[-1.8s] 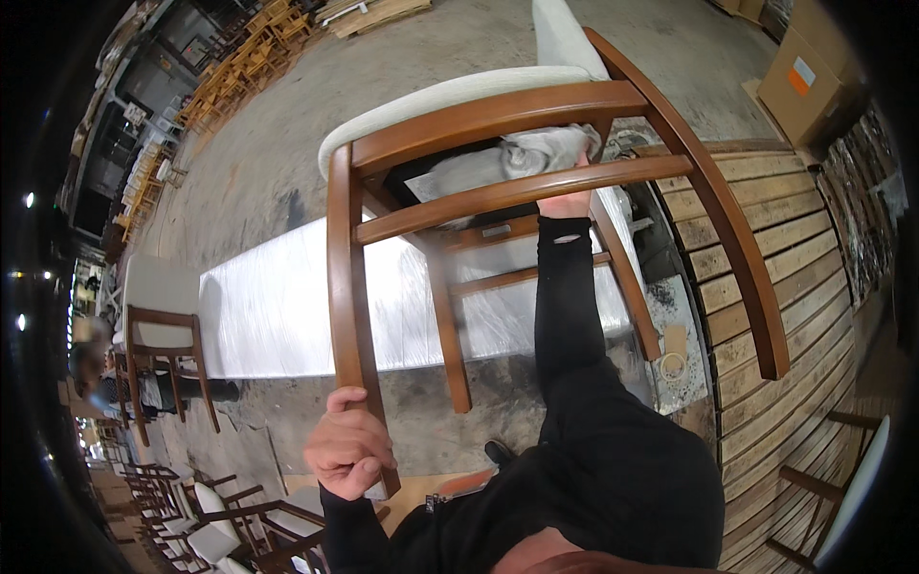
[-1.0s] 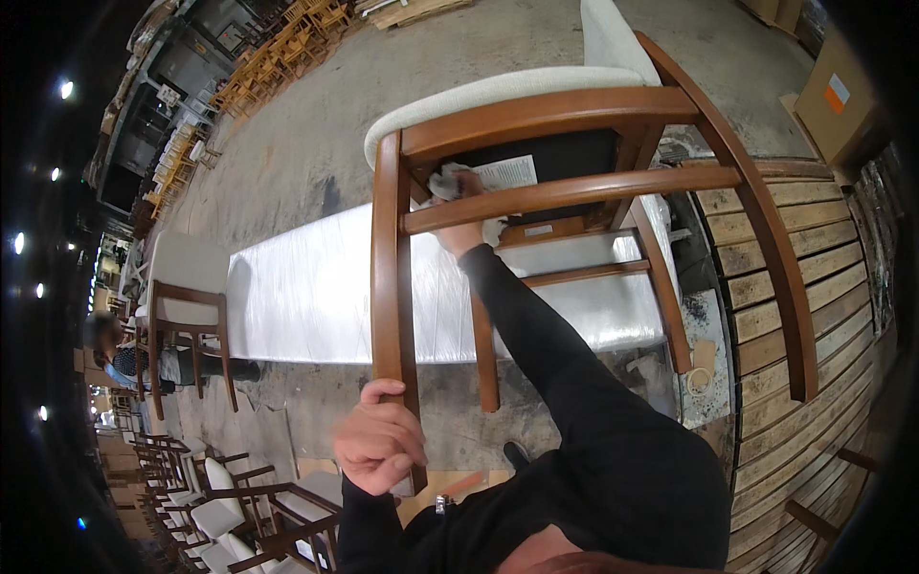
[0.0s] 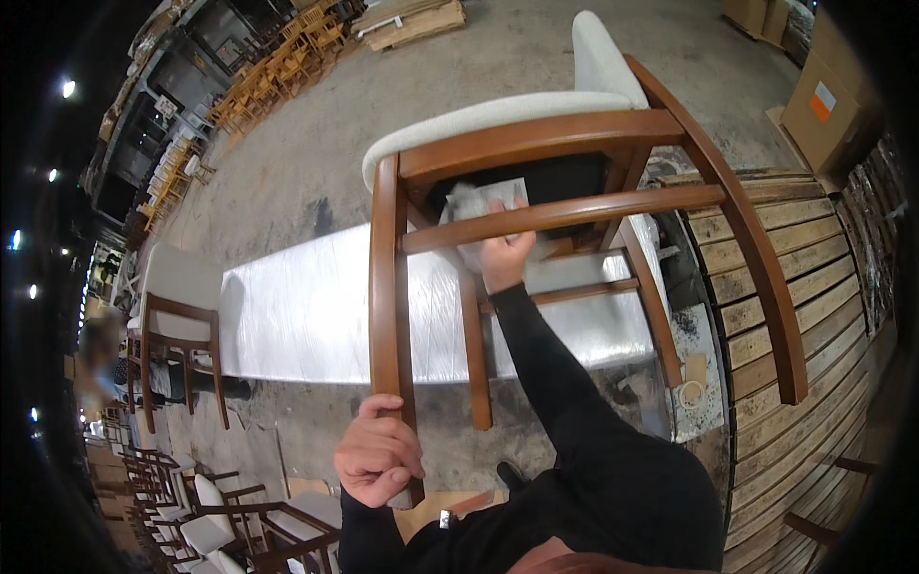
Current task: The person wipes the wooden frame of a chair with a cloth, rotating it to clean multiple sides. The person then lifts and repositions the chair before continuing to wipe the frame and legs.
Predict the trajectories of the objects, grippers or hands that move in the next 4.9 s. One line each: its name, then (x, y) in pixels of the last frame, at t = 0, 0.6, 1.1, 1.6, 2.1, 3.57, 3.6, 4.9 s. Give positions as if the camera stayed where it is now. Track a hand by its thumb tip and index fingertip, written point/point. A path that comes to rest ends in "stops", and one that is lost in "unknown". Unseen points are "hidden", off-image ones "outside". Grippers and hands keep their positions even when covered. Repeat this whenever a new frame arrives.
wooden chair with light upholstery: (538, 208) (539, 213) (516, 225) (504, 214) (506, 216) (576, 214) (575, 221) (515, 248)
gray wiping cloth: (478, 218) (632, 158) (608, 176) (602, 241) (615, 177) (630, 205) (629, 206) (432, 451)
left hand: (411, 466)/(400, 480) (405, 476)/(392, 483) (408, 490)/(393, 488) (420, 474)/(396, 471) (420, 464)/(396, 463) (411, 460)/(346, 377) (416, 445)/(327, 354) (407, 423)/(426, 414)
right hand: (485, 211)/(497, 201) (592, 159)/(626, 142) (588, 212)/(592, 201) (599, 235)/(597, 226) (607, 188)/(606, 181) (601, 216)/(599, 214) (597, 217)/(597, 214) (448, 420)/(441, 419)

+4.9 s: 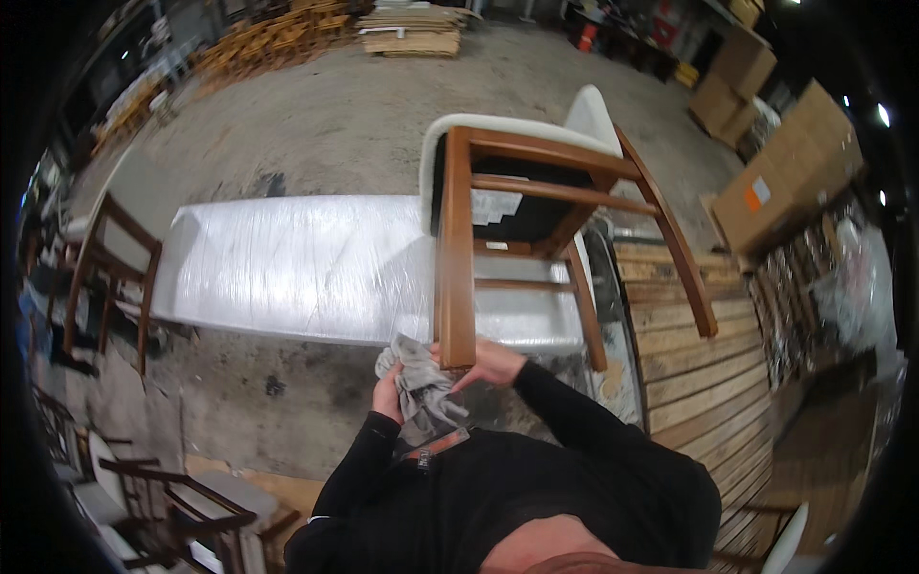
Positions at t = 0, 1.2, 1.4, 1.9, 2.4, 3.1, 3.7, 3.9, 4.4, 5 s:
wooden chair with light upholstery: (534, 212) (526, 199) (518, 206) (508, 207) stops
gray wiping cloth: (421, 385) (454, 170) (479, 194) (454, 244) (456, 238) (439, 232) (439, 240) (452, 203) (466, 229) (466, 238)
left hand: (397, 356)/(412, 352) (475, 201)/(473, 155) (490, 216)/(486, 185) (481, 245)/(442, 235) (469, 233)/(451, 226) (448, 220)/(449, 218) (452, 231)/(445, 223) (475, 200)/(456, 182) (479, 263)/(481, 237) (488, 268)/(488, 248)
right hand: (451, 345)/(436, 351) (568, 191)/(572, 207) (572, 190)/(574, 205) (571, 196)/(574, 207) stops

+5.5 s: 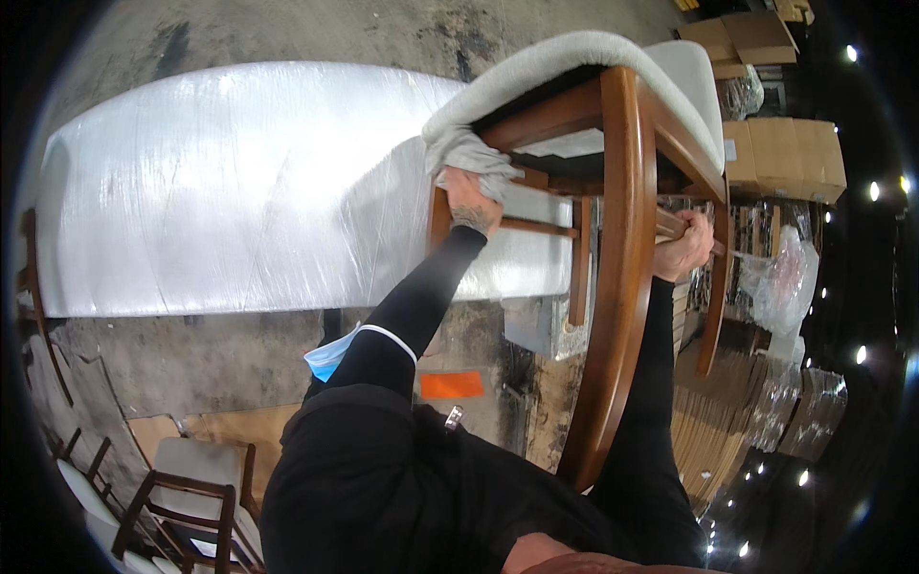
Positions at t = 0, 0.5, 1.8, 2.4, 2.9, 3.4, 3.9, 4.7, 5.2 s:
wooden chair with light upholstery: (589, 169) (590, 191) (585, 199) (584, 170) (585, 173) (589, 183) (643, 245) (658, 238) (651, 210)
gray wiping cloth: (471, 161) (426, 164) (421, 334) (433, 172) (433, 187) (436, 245) (456, 389) (569, 217) (516, 225)
left hand: (501, 175)/(466, 150) (457, 178)/(421, 160) (442, 352)/(419, 330) (447, 169)/(431, 162) (452, 199)/(432, 185) (435, 262)/(421, 245) (477, 376)/(462, 363) (600, 387)/(639, 308) (588, 391)/(587, 309)
right hand: (695, 225)/(678, 214) (693, 219)/(676, 209) (679, 185)/(669, 173) (698, 219)/(683, 206) (697, 225)/(677, 213) (688, 214)/(674, 201) (609, 267)/(657, 243) (555, 226)/(563, 221) (502, 231)/(511, 218)

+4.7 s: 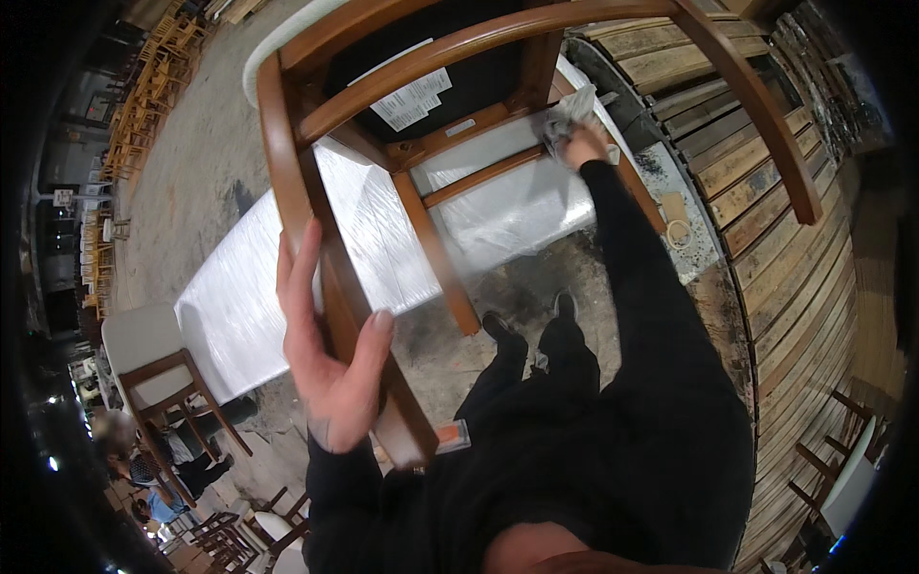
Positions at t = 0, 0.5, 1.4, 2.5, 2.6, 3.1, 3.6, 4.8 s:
wooden chair with light upholstery: (459, 93) (473, 66) (441, 70) (495, 67) (485, 72) (471, 87) (481, 82) (482, 81)
gray wiping cloth: (569, 122) (519, 167) (454, 156) (604, 132) (564, 87) (605, 159) hidden hidden
left hand: (378, 324)/(312, 230) (373, 331)/(302, 257) (375, 320)/(291, 254) (346, 324)/(284, 286) (342, 326)/(288, 287) (332, 347)/(289, 319) (349, 327)/(311, 315) (341, 326)/(311, 310)
right hand: (559, 141)/(571, 130) (504, 181)/(512, 163) (444, 158)/(449, 155) (580, 148)/(595, 124) (553, 97)/(563, 77) (593, 170)/(594, 139) (532, 145)/(533, 136) (521, 151)/(530, 136)

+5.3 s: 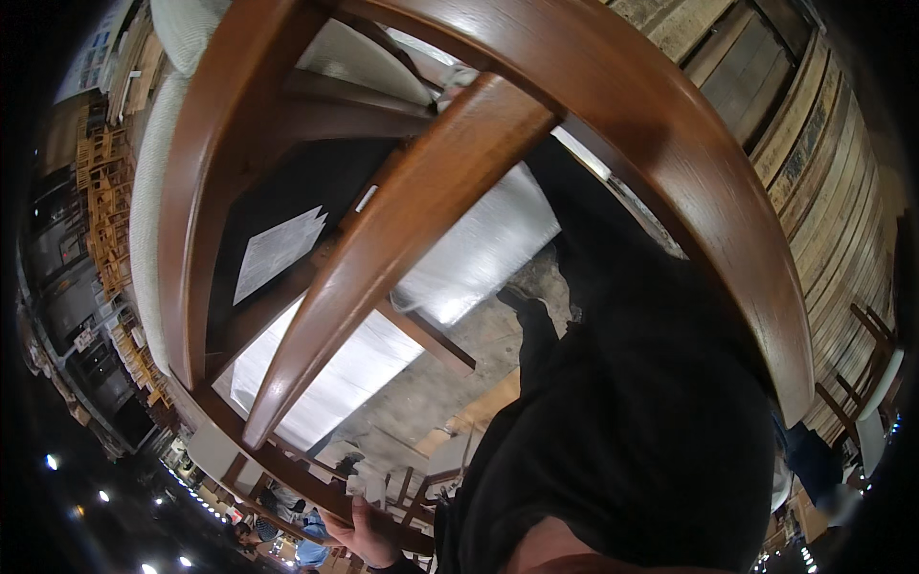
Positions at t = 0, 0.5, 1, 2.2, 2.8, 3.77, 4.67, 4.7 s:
wooden chair with light upholstery: (345, 208) (335, 208) (344, 207) (314, 312) (290, 355) (336, 253) (316, 265) (316, 268)
gray wiping cloth: (459, 82) (467, 79) (475, 77) (334, 270) (467, 367) (555, 240) (356, 85) (347, 82)
left hand: (346, 497)/(330, 491) (342, 497)/(328, 494) (358, 493)/(332, 484) (367, 501)/(333, 476) (369, 501)/(338, 481) (361, 492)/(325, 470) (363, 484)/(325, 470) (364, 484)/(321, 471)
right hand: (464, 124)/(465, 100) (451, 107)/(449, 80) (467, 124)/(461, 97) (338, 279)/(321, 265) (477, 389)/(476, 384) (565, 258)/(574, 233) (402, 78)/(430, 54) (362, 86)/(399, 50)

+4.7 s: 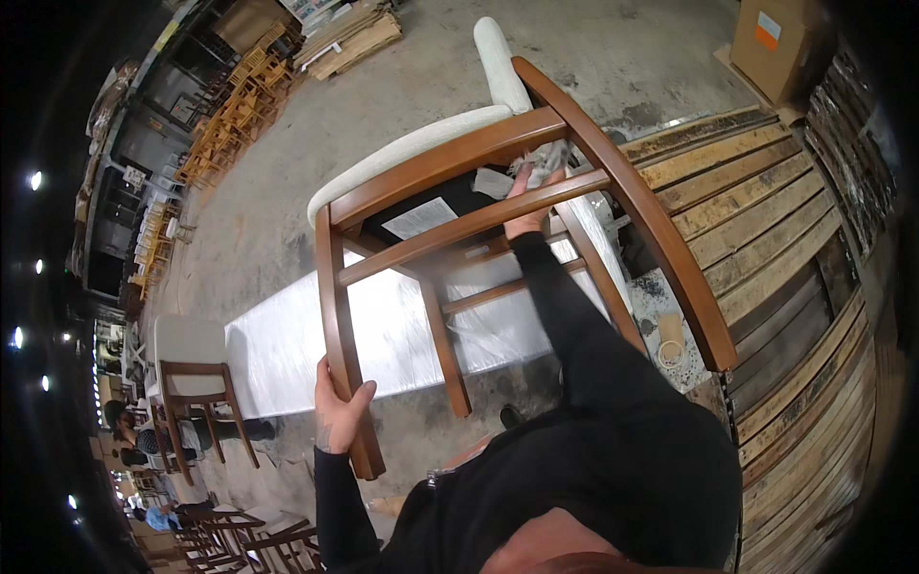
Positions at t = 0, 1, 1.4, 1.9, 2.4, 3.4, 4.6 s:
wooden chair with light upholstery: (477, 222) (484, 251) (422, 282) (420, 264) (458, 235) (472, 235) (467, 223)
gray wiping cloth: (528, 166) (385, 232) (429, 355) (461, 453) (467, 252) (436, 276) (516, 222)
left hand: (367, 383)/(337, 355) (332, 352)/(345, 339) (371, 370)/(356, 347) (374, 362)/(356, 337) (370, 369)/(353, 343) (359, 393)/(326, 365) (367, 384)/(347, 344)
right hand: (535, 173)/(559, 168) (346, 265)/(337, 270) (424, 365)/(429, 347) (453, 456)/(468, 451) (475, 256)/(490, 259) (441, 286)/(438, 278) (524, 213)/(529, 204)

